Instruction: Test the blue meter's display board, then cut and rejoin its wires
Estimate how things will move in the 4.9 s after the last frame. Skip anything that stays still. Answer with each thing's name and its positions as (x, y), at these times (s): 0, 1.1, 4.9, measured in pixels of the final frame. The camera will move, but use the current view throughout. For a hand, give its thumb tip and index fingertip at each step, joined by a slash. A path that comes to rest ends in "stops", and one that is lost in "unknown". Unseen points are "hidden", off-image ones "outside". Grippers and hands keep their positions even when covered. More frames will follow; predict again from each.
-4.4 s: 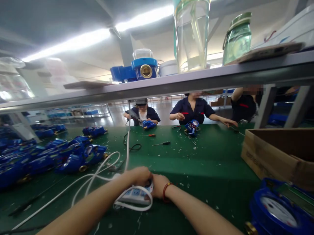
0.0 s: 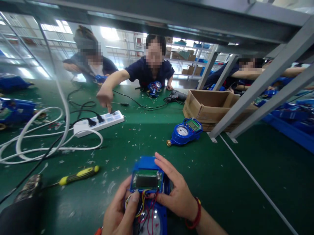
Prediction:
open blue meter with wired display board: (148, 196) (148, 194) (149, 159)
left hand: (138, 188)/(136, 175) (139, 185)/(137, 173) (139, 178)/(128, 166)
right hand: (151, 198)/(155, 161) (154, 195)/(156, 159) (153, 169)/(166, 151)

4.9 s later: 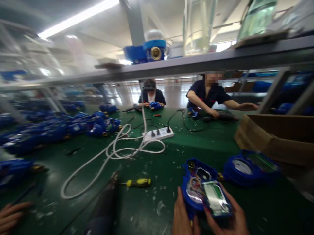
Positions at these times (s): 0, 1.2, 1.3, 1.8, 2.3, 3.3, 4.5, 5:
open blue meter with wired display board: (202, 191) (205, 194) (205, 194) (204, 195) (205, 196) (206, 196) (203, 194) (203, 193)
left hand: (192, 210)/(178, 190) (195, 213)/(195, 199) (196, 213)/(195, 199) (188, 207)/(183, 195) (197, 200)/(185, 196) (191, 202)/(190, 206) (189, 207)/(186, 204) (190, 208)/(187, 204)
right hand: (210, 206)/(224, 188) (204, 223)/(225, 202) (204, 223)/(225, 204) (206, 229)/(221, 208) (210, 230)/(219, 212) (208, 225)/(224, 207) (200, 220)/(218, 198) (201, 221)/(219, 199)

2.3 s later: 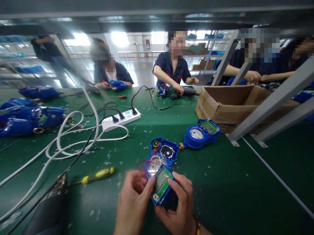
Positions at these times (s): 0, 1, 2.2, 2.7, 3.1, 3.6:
left hand: (153, 176)/(144, 176) (147, 181)/(147, 184) (146, 185)/(145, 182) (146, 186)/(146, 182) (147, 185)/(147, 181) (144, 187)/(142, 180)
right hand: (162, 199)/(170, 182) (161, 195)/(174, 177) (157, 191)/(173, 168) (158, 191)/(173, 168) (160, 192)/(174, 167) (162, 191)/(177, 162)

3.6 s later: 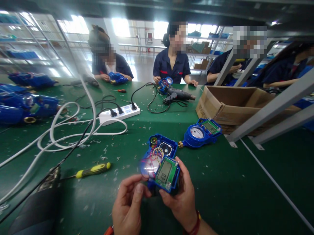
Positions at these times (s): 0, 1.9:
open blue meter with wired display board: (161, 163) outside
left hand: (142, 184)/(141, 177) outside/(140, 199)
right hand: (161, 189)/(177, 160) outside/(167, 178)

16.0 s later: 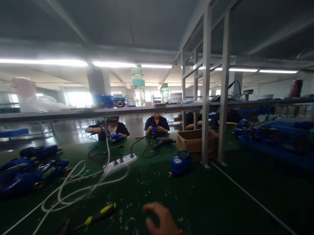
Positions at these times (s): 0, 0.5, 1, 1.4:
right hand: (158, 199)/(159, 188) (186, 157)/(188, 154) (188, 166)/(190, 154) (189, 175)/(189, 158)

